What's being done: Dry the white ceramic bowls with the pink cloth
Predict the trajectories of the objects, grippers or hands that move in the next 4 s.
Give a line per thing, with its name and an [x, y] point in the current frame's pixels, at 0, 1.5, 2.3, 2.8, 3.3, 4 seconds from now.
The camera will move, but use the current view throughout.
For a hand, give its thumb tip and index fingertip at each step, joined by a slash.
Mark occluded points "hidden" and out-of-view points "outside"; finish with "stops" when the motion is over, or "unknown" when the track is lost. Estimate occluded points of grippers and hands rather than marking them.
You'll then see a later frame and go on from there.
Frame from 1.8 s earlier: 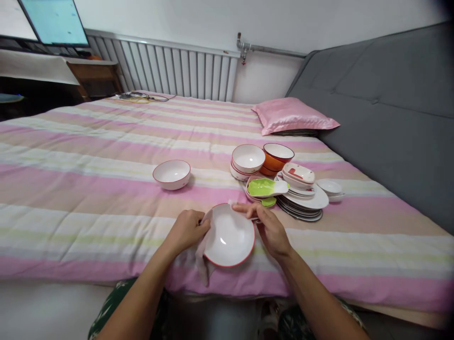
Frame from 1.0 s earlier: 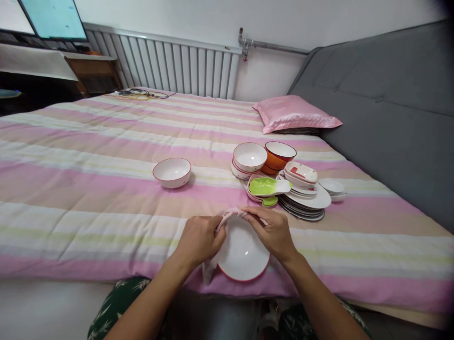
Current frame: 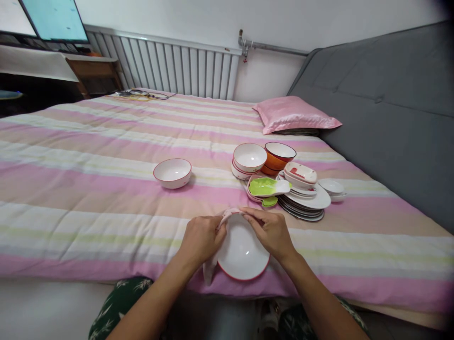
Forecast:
white bowl with red rim: [243, 246] [243, 247] [237, 229] [238, 231] stops
left hand: [224, 224]/[223, 230] [223, 224]/[222, 228] [213, 215]/[211, 227] [216, 217]/[215, 225] [220, 219]/[220, 220] [218, 218]/[218, 220]
right hand: [246, 216]/[238, 210] [247, 216]/[240, 210] [255, 211]/[250, 203] [255, 212]/[249, 205] [255, 210]/[247, 201] [248, 215]/[242, 204]

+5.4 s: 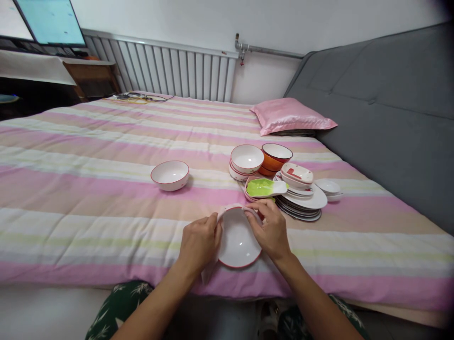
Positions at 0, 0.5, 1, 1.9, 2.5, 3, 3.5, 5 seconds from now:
white bowl with red rim: [238, 237] [240, 242] [241, 244] [241, 242] [241, 242] [239, 237] [237, 234] [234, 225]
pink cloth: [212, 259] [227, 215] [226, 216] [227, 216] [226, 216] [212, 261] [211, 260] [211, 251]
left hand: [218, 221]/[217, 224] [222, 225]/[222, 223] [224, 226]/[226, 218] [223, 224]/[223, 219] [223, 224]/[223, 219] [218, 222]/[218, 223] [216, 219]/[215, 226] [213, 213]/[212, 202]
right hand: [250, 211]/[246, 207] [247, 215]/[238, 210] [243, 217]/[233, 213] [248, 216]/[237, 207] [246, 214]/[239, 210] [249, 211]/[243, 206] [251, 212]/[247, 211] [253, 213]/[244, 206]

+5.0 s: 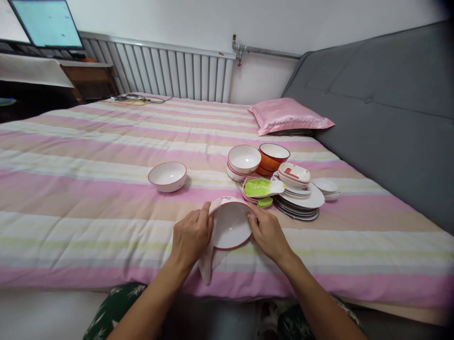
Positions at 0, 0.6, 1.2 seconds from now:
left hand: [210, 214]/[209, 203] [210, 216]/[209, 212] [210, 218]/[208, 216]

